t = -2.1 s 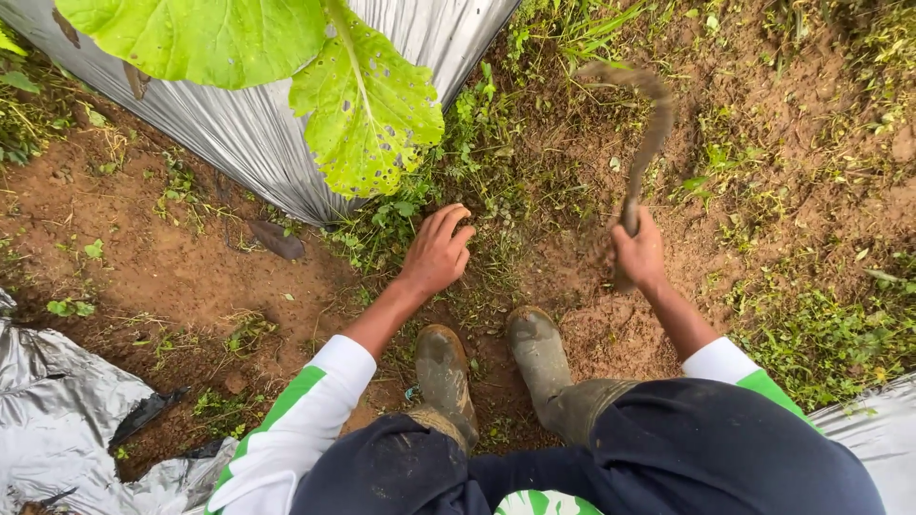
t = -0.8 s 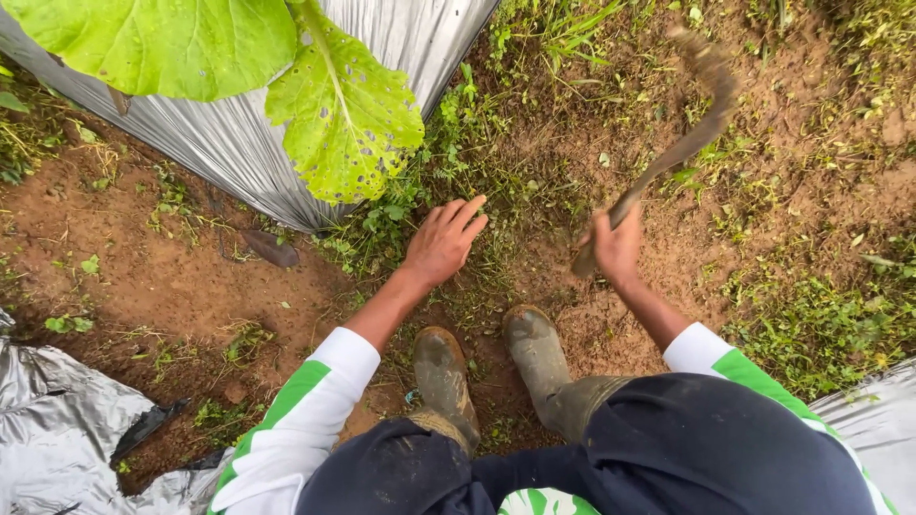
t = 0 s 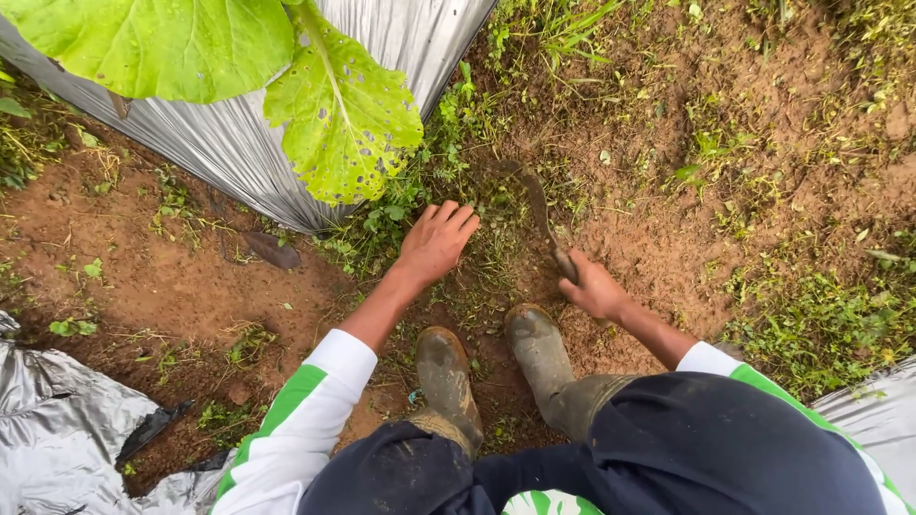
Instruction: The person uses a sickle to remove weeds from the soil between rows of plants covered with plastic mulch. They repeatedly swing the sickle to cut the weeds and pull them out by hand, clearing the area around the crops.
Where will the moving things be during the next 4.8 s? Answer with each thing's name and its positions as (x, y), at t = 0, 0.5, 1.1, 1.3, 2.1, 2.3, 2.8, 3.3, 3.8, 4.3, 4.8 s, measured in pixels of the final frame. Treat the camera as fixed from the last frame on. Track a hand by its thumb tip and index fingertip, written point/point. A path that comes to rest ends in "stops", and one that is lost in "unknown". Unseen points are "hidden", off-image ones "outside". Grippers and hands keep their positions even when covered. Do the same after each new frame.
curved sickle: (541, 212) (619, 170) (593, 194) (571, 206) (564, 209) (610, 169) (560, 203) (541, 228) (526, 244) (638, 180) (643, 186)
clump of cut weeds: hidden hidden hidden hidden hidden hidden hidden hidden (461, 215) (622, 119) hidden
left hand: (457, 238)/(475, 224) (495, 212)/(528, 177) (494, 211)/(497, 206) (493, 208)/(494, 206) (485, 213)/(486, 208) (472, 212)/(479, 209) (464, 219)/(477, 211) (458, 221)/(472, 213) (446, 232)/(461, 221) (603, 191)/(609, 78) (460, 192)/(465, 165)
right hand: (564, 291)/(569, 280) (598, 246)/(600, 237) (585, 262)/(589, 253) (574, 274)/(576, 266) (566, 275)/(571, 272) (584, 236)/(587, 233) (576, 271)/(576, 259) (574, 289)/(569, 279) (567, 302)/(569, 298) (614, 247)/(614, 246) (612, 247)/(611, 246)

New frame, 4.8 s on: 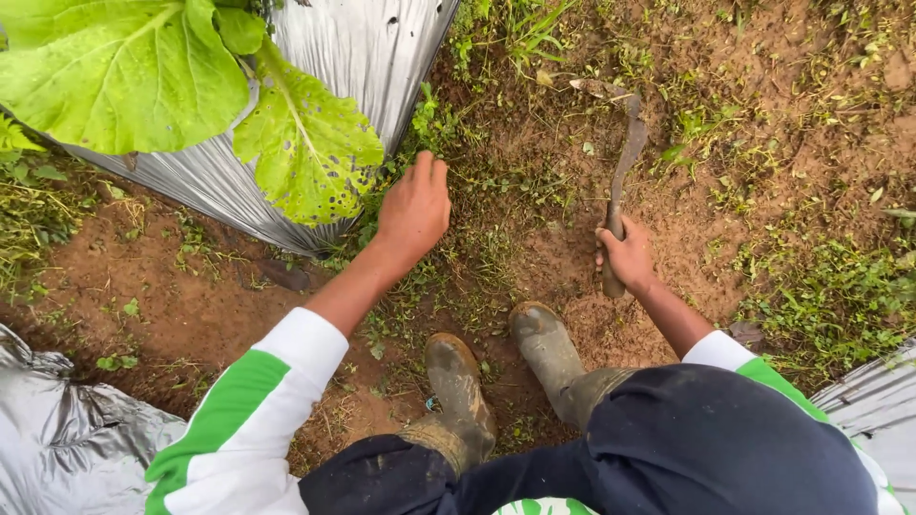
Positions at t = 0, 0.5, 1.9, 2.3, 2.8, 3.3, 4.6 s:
curved sickle: (623, 169) (590, 171) (550, 171) (554, 194) (576, 193) (535, 177) (506, 156)
left hand: (437, 196)/(439, 170) (421, 166)/(440, 104) (453, 231)/(450, 236) (461, 224)/(465, 208) (448, 214)/(452, 201) (450, 219)/(450, 211) (446, 223)/(447, 217)
right hand: (599, 233)/(599, 232) (573, 241)/(573, 241) (554, 234)/(562, 235) (560, 263)/(567, 260) (569, 257)/(579, 262) (561, 235)/(569, 229) (571, 163)/(580, 156)

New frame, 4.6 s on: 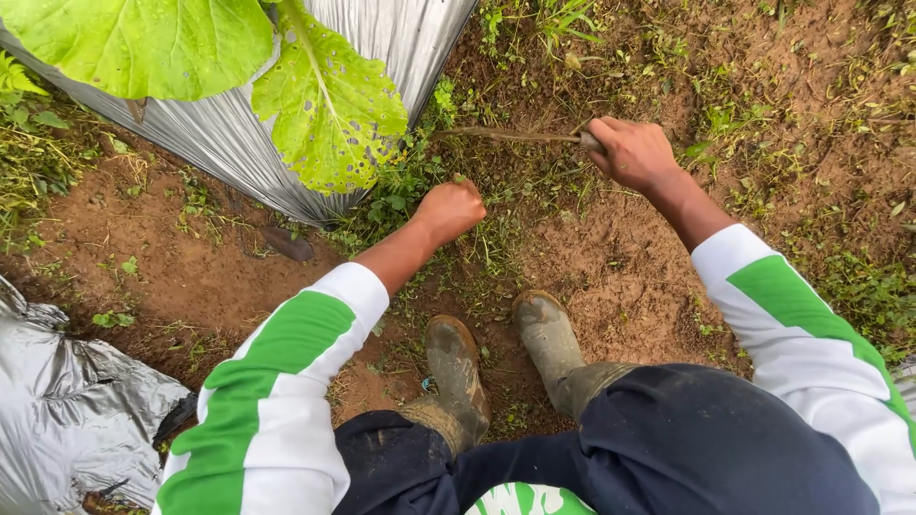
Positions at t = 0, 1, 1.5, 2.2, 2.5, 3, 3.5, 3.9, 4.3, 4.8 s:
curved sickle: (527, 137) (589, 128) (573, 166) (552, 173) (586, 167) (595, 166) (693, 143) (560, 124) (634, 61) (682, 118)
leafy weed sprig: hidden (416, 179) (416, 179) (444, 238) (468, 223) (508, 209) hidden hidden hidden hidden
long-bladed grass tuft: (567, 21) (567, 21) (567, 21) (567, 21) (567, 21) (567, 21) (567, 21) (567, 21) outside (877, 23)
left hand: (458, 202)/(460, 196) (457, 215)/(452, 218) (447, 231)/(443, 232) (420, 216)/(424, 217) (442, 203)/(444, 206) (473, 189)/(477, 189) (523, 166)/(531, 128) (488, 173)/(498, 158) (478, 177)/(486, 168) (487, 199)/(500, 173)
right hand: (593, 149)/(603, 143) (595, 197)/(600, 193) (598, 239)/(601, 236) (575, 242)/(577, 236) (588, 234)/(589, 227) (596, 229)/(595, 227) (638, 192)/(639, 189) (556, 173)/(547, 176) (626, 99)/(605, 97) (649, 178)/(640, 172)

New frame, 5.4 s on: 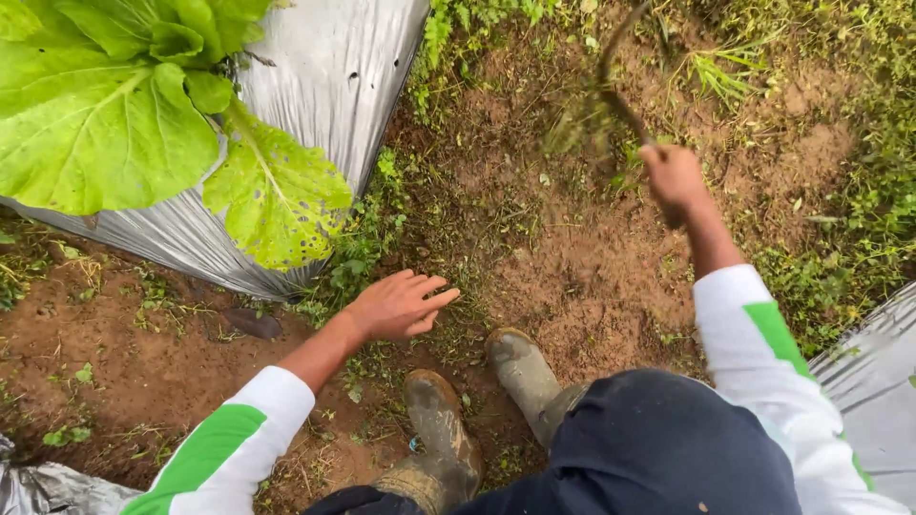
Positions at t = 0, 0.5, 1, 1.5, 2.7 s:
curved sickle: (613, 97) (539, 136) (575, 138) (729, 58) hidden
left hand: (434, 315)/(459, 296) (430, 310)/(451, 293) (426, 313)/(447, 294) (420, 315)/(440, 296) (431, 300)/(454, 279)
right hand: (633, 155)/(632, 169) (592, 167)/(608, 181) (654, 157)/(664, 164) (771, 92)/(787, 126) unknown

